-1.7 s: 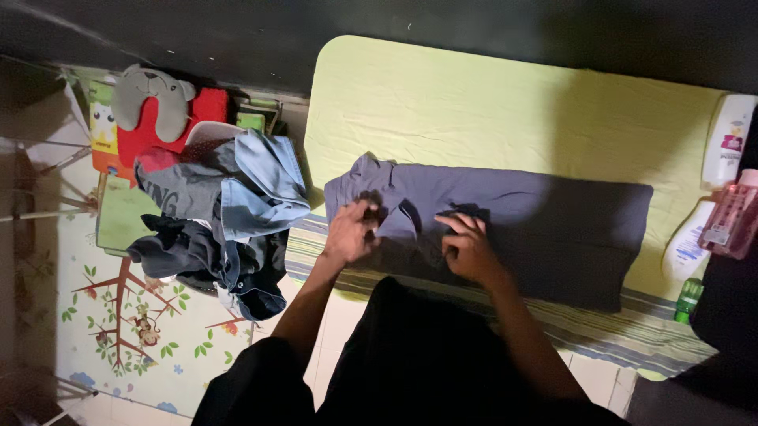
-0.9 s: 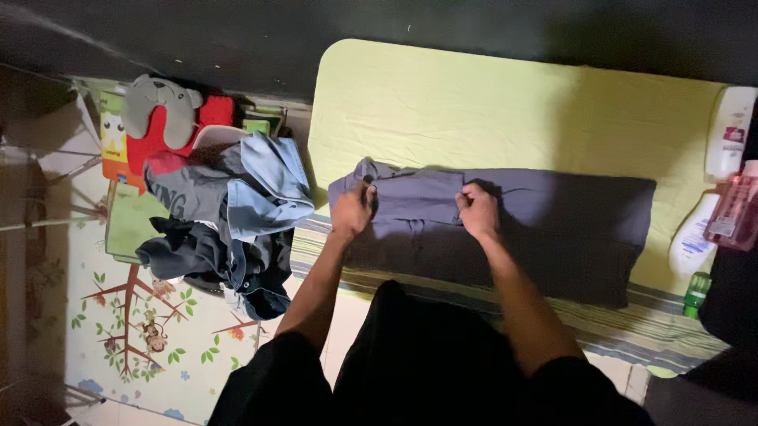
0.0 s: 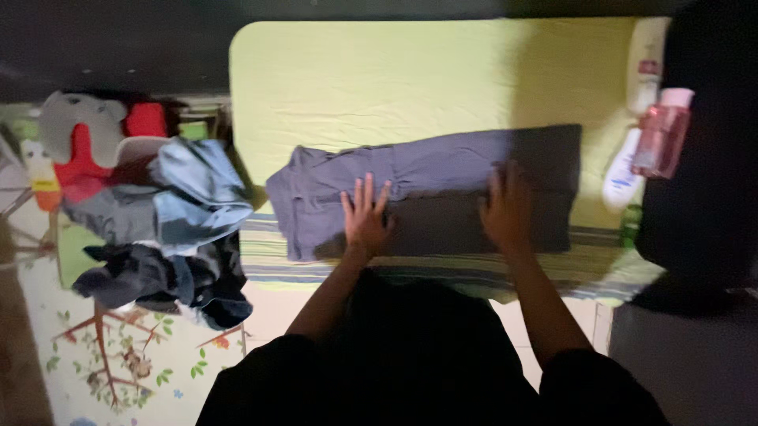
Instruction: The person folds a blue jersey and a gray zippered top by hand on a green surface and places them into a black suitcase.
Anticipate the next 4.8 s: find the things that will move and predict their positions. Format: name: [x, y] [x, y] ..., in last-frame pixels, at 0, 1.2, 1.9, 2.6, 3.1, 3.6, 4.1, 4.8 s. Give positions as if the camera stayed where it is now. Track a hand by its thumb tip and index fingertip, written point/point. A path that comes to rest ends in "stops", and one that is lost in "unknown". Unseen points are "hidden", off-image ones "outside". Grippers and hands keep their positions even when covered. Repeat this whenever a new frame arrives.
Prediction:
gray zippered collared top: [432, 199] [424, 207] [403, 206] [395, 207] [389, 201] [362, 218] [366, 208] [367, 208]
left hand: [397, 219]/[386, 180] [548, 251]/[545, 242] [458, 257]/[452, 254] [515, 258]/[500, 236] [493, 247]/[487, 231] [403, 258]/[396, 256] [431, 252]/[420, 244] [426, 255]/[418, 249]
right hand: [477, 200]/[492, 172] [549, 148]/[565, 128] [479, 149]/[482, 133] [465, 148]/[467, 138] [494, 147]/[503, 133] [392, 152]/[396, 136] [420, 146]/[425, 126] [415, 129]/[409, 124]

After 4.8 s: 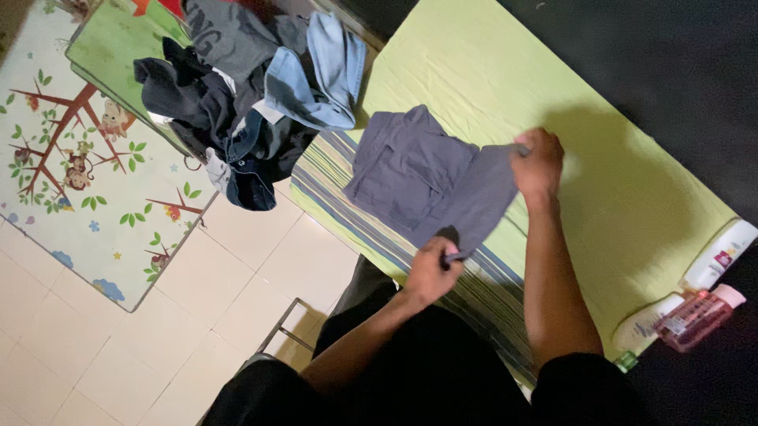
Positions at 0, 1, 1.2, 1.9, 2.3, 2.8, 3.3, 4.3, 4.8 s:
gray zippered collared top: [430, 185] [399, 170] [397, 172] [400, 165] [399, 157] [404, 165] [433, 136] [505, 205] [505, 204]
left hand: [455, 260]/[451, 251] [399, 209]/[379, 191] [377, 198]/[359, 187] [354, 177]/[336, 158] [377, 183]/[344, 159] [372, 183]/[349, 169] [416, 188]/[428, 169] [476, 162]/[475, 145] [474, 169]/[467, 171]
right hand: [518, 151]/[519, 142] [434, 132]/[434, 113] [407, 132]/[400, 119] [384, 112]/[382, 90] [396, 128]/[399, 92] [395, 167]/[392, 136] [420, 188]/[450, 152] [505, 250]/[541, 259] [528, 258]/[539, 253]

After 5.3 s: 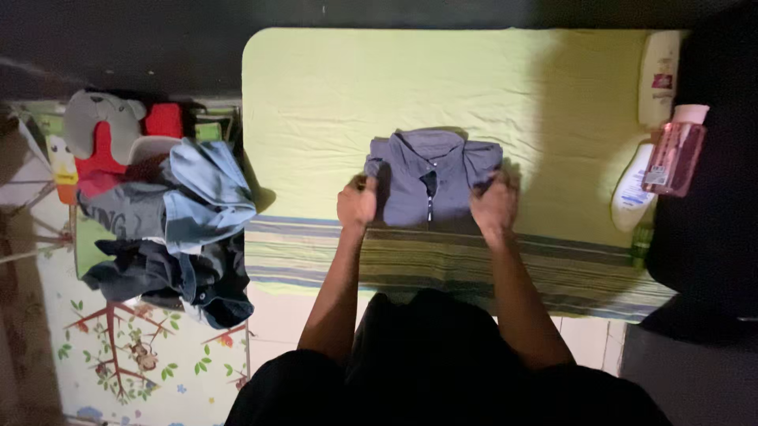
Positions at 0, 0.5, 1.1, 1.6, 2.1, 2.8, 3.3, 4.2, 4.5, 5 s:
gray zippered collared top: [431, 181] [426, 173] [430, 170] [430, 174] [429, 174] [440, 204] [524, 285] [754, 291] [699, 198] [652, 177]
left hand: [374, 177]/[365, 184] [373, 147]/[365, 143] [428, 191]/[423, 157] [379, 174]/[358, 151] [365, 188]/[365, 196] [381, 205]/[388, 210] [474, 275]/[472, 254] [742, 276]/[721, 240] [670, 180]/[660, 154] [602, 173]/[585, 154]
right hand: [476, 187]/[492, 174] [485, 157]/[487, 149] [445, 187]/[462, 159] [493, 184]/[523, 157] [490, 196]/[496, 193] [491, 215]/[503, 199] [577, 328]/[589, 290] outside [739, 213]/outside [698, 205]/[715, 190]

